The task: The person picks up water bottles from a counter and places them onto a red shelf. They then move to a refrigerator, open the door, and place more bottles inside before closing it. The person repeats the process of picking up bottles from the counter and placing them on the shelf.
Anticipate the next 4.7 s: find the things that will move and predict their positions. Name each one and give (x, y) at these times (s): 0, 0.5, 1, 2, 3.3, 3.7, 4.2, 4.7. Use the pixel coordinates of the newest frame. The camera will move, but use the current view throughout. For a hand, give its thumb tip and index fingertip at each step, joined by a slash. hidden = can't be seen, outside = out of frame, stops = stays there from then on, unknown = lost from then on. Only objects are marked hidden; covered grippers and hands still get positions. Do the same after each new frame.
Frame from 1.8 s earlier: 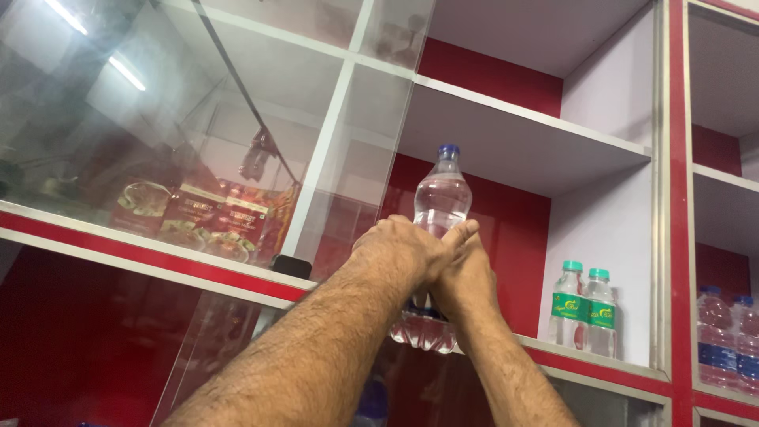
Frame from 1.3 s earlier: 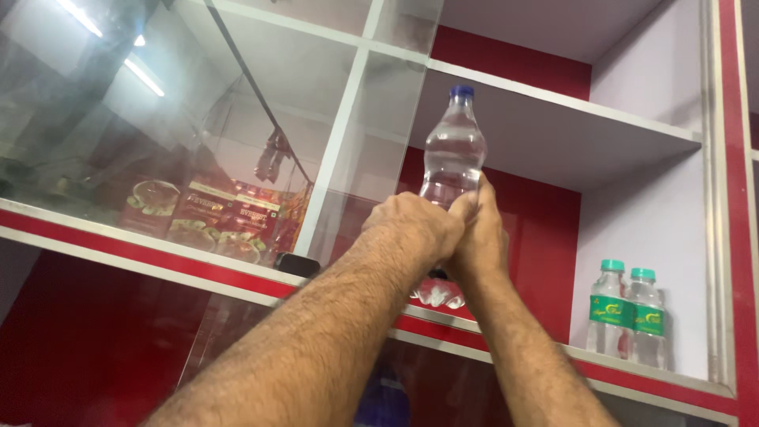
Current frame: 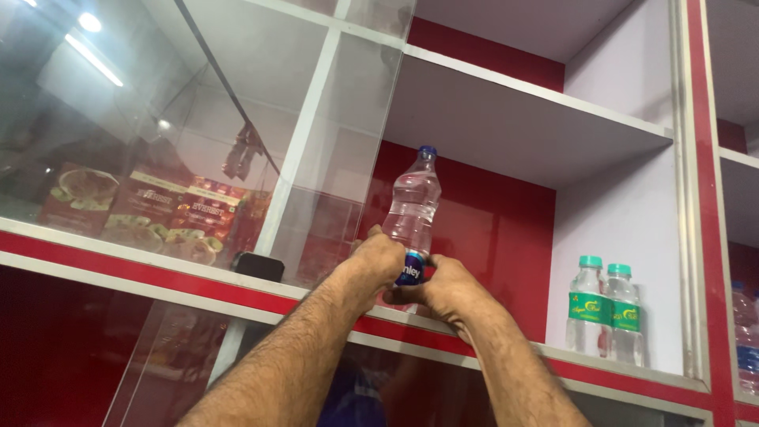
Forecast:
large Kinley water bottle with blue cap: (410, 228) (402, 222) (395, 222) (395, 220) (395, 221) (394, 220) (394, 222) (389, 224)
left hand: (408, 251)/(366, 226) (416, 273)/(364, 234) (413, 278)/(356, 220) (404, 280)/(358, 215) (402, 281)/(361, 217) (408, 275)/(363, 208) (409, 286)/(391, 238) (419, 294)/(388, 281)
right hand: (385, 303)/(408, 272) (383, 296)/(418, 262) (386, 296)/(416, 263) (388, 293)/(417, 253) (391, 292)/(417, 255) (406, 290)/(434, 227) (422, 296)/(448, 249) (422, 307)/(432, 280)

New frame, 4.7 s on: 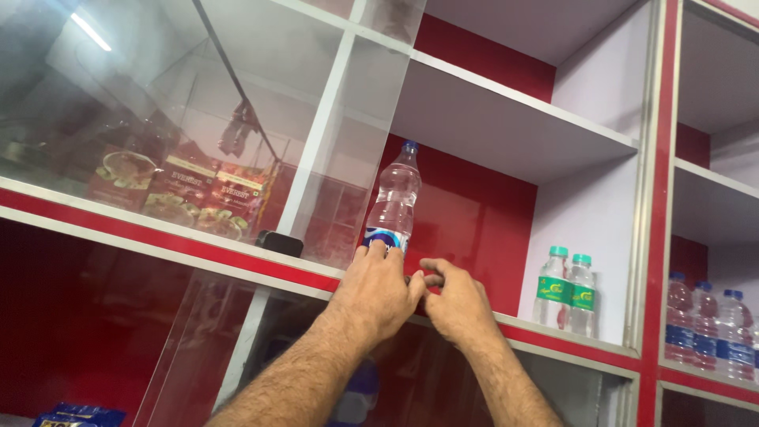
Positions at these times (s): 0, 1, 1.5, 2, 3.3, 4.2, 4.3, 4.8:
small water bottle with green cap and label: (551, 288) (551, 288) (551, 288) (551, 288) (541, 275) (576, 282) (590, 306) outside
small water bottle with green cap and label: (581, 297) (581, 297) (581, 297) (581, 297) (572, 289) (620, 308) (640, 335) outside
left hand: (418, 275)/(392, 263) (418, 282)/(390, 270) (416, 279)/(394, 267) (504, 285)/(491, 259) (557, 298)/(520, 279) (602, 270)/(578, 261) (618, 294)/(578, 259) outside
right hand: (419, 285)/(428, 263) (420, 298)/(420, 262) (419, 284)/(419, 266) (493, 299)/(493, 284) (536, 318)/(559, 310) (634, 292)/(602, 300) (659, 317)/(623, 319) outside

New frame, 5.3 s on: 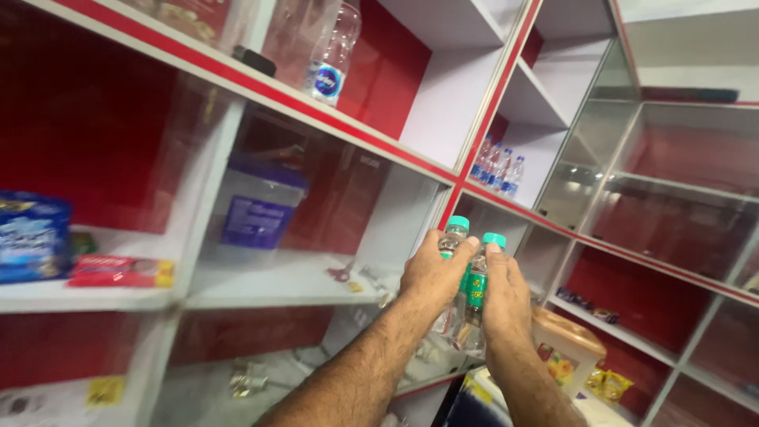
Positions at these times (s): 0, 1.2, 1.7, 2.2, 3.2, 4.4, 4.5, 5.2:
small water bottle with green cap and label: (447, 270) hidden hidden hidden hidden outside outside outside
small water bottle with green cap and label: (479, 293) hidden hidden hidden hidden outside outside outside

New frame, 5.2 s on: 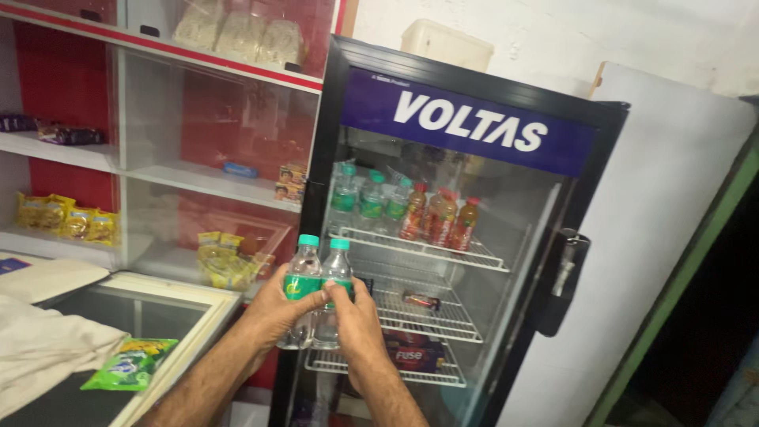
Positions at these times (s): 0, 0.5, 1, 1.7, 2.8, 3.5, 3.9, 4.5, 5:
small water bottle with green cap and label: (300, 291) (277, 254) (272, 225) (252, 243) (238, 307) (351, 237) (383, 219) (387, 211) (391, 211)
small water bottle with green cap and label: (333, 293) (306, 251) (301, 221) (273, 227) (265, 311) (378, 239) (409, 214) (414, 204) (412, 202)
Voltas refrigerator glass door: (433, 249) (433, 249) (433, 249) (446, 224) (506, 232) (668, 248) stops
left hand: (329, 292)/(317, 269) (307, 254)/(294, 230) (297, 230)/(291, 208) (259, 252)/(285, 226) (269, 306)/(244, 271) (382, 241)/(361, 207) (411, 219)/(380, 191) (411, 211)/(388, 192) (411, 210)/(386, 193)
right hand: (332, 284)/(340, 280) (300, 241)/(313, 242) (291, 212)/(317, 216) (230, 226)/(282, 203) (207, 286)/(295, 289) (369, 262)/(383, 233) (400, 234)/(419, 212) (408, 219)/(421, 202) (409, 215)/(419, 198)

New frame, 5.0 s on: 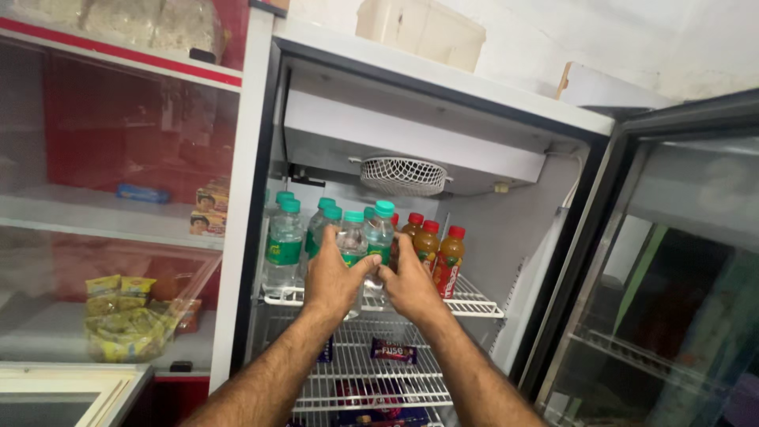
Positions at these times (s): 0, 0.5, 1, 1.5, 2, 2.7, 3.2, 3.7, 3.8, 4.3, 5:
small water bottle with green cap and label: (350, 261) (352, 263) (353, 272) (350, 270) (352, 268) (366, 247) (350, 250) (336, 247) (334, 247) (327, 249) (314, 245)
small water bottle with green cap and label: (378, 247) (372, 243) (373, 247) (378, 250) (392, 273) (398, 287) (398, 287) (398, 287) (398, 287) (398, 287) (388, 280)
left hand: (378, 259)/(340, 234) (378, 261)/(338, 241) (376, 276)/(342, 258) (377, 264)/(341, 249) (377, 266)/(343, 242) (381, 246)/(358, 207) (319, 257)/(312, 213) (333, 276)/(313, 257) (322, 268)/(311, 261) (305, 281)/(300, 244) (372, 276)/(377, 259)
right hand: (375, 264)/(386, 238) (375, 264)/(386, 236) (373, 274)/(386, 247) (383, 266)/(394, 257) (380, 273)/(394, 266) (357, 274)/(372, 258) (352, 266)/(362, 245) (339, 266)/(346, 248) (335, 264)/(346, 244) (330, 268)/(346, 249) (377, 281)/(403, 265)

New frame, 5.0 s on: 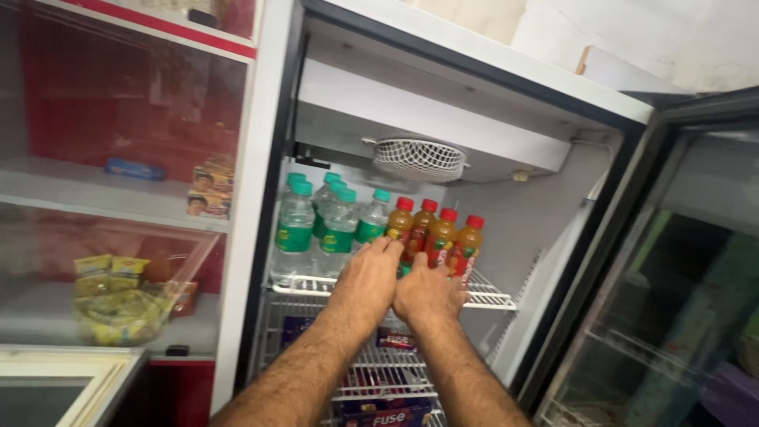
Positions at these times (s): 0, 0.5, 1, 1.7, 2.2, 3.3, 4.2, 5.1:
small water bottle with green cap and label: (406, 272) (412, 263) (390, 237) (380, 238) stops
Voltas refrigerator glass door: (682, 273) (682, 273) (682, 273) (682, 273) (682, 273) (533, 233) (459, 287) (474, 288)
left hand: (392, 268)/(398, 249) (389, 275)/(391, 261) (367, 256)/(363, 233) (369, 257)/(358, 230) (371, 261)/(362, 247) (221, 251)/(224, 259) (247, 247)/(226, 218) (206, 304)/(201, 269)
right hand: (396, 272)/(421, 255) (395, 261)/(426, 244) (388, 229)/(402, 189) (378, 249)/(389, 245) (383, 254)/(404, 246) (155, 331)/(170, 296) (233, 351)/(219, 302) (192, 356)/(207, 287)

